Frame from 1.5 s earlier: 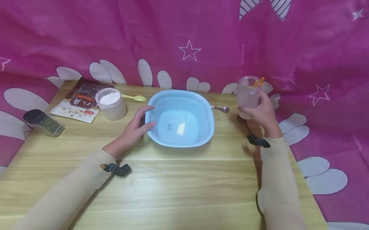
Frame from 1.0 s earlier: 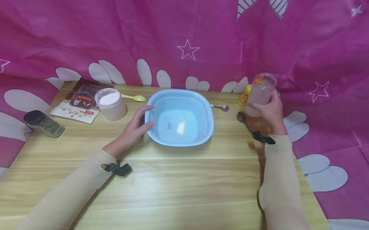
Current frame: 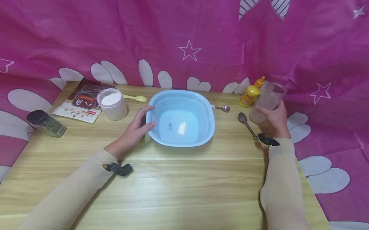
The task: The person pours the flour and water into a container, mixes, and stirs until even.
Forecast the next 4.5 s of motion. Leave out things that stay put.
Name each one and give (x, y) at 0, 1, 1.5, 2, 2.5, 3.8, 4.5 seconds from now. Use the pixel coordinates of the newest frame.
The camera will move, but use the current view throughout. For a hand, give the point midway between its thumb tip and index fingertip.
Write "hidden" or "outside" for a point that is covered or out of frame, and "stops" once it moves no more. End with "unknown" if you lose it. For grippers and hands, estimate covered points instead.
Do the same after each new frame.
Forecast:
right hand: (261, 100) (254, 107) (253, 113) (251, 123) (248, 131) (247, 132) (251, 126)

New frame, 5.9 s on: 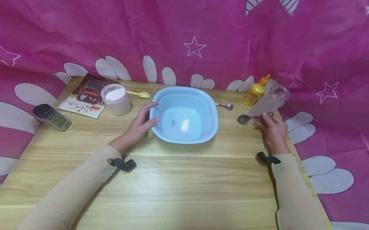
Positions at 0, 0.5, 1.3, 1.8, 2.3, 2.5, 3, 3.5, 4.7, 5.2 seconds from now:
dark brown spoon: (255, 117) (250, 113) (234, 97) (217, 98) (208, 103) (205, 105) (201, 110) (199, 112) (199, 113) (192, 125)
right hand: (260, 113) (255, 107) (241, 90) (220, 90) (208, 96) (204, 98) (198, 104) (195, 106) (195, 110) (187, 121)

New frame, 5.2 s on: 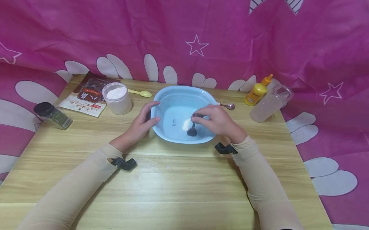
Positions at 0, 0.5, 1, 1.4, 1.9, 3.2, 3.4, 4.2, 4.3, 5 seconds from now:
dark brown spoon: (194, 125) (196, 115) (189, 123) (194, 118) (192, 113) (191, 107) (195, 113) (193, 106) (196, 106) (187, 107)
right hand: (188, 121) (192, 111) (185, 119) (189, 113) (188, 108) (186, 101) (189, 108) (188, 99) (190, 100) (182, 102)

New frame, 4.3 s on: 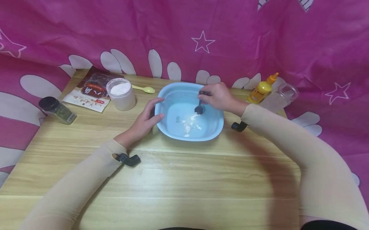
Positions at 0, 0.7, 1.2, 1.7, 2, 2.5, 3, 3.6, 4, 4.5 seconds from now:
dark brown spoon: (200, 103) (192, 105) (194, 111) (202, 108) (190, 116) (199, 106) (194, 106) (186, 117) (192, 106) (182, 108)
right hand: (194, 98) (186, 100) (189, 105) (195, 103) (185, 109) (192, 100) (189, 100) (180, 108) (186, 99) (176, 102)

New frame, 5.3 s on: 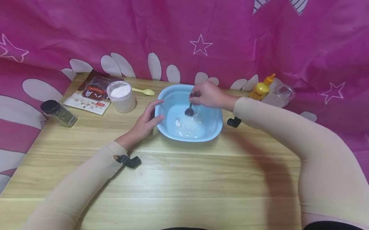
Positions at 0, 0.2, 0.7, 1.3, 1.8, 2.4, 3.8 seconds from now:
dark brown spoon: (191, 105) (191, 106) (185, 117) (188, 112) (189, 101) (181, 103) (187, 117)
right hand: (186, 101) (186, 102) (179, 113) (182, 106) (183, 95) (177, 98) (182, 109)

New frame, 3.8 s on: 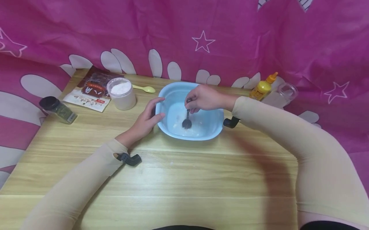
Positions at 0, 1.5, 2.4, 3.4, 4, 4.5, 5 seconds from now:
dark brown spoon: (188, 116) (185, 111) (190, 105) (198, 107) (196, 98) (196, 106) (200, 113)
right hand: (184, 107) (180, 103) (185, 98) (190, 100) (191, 91) (192, 98) (194, 104)

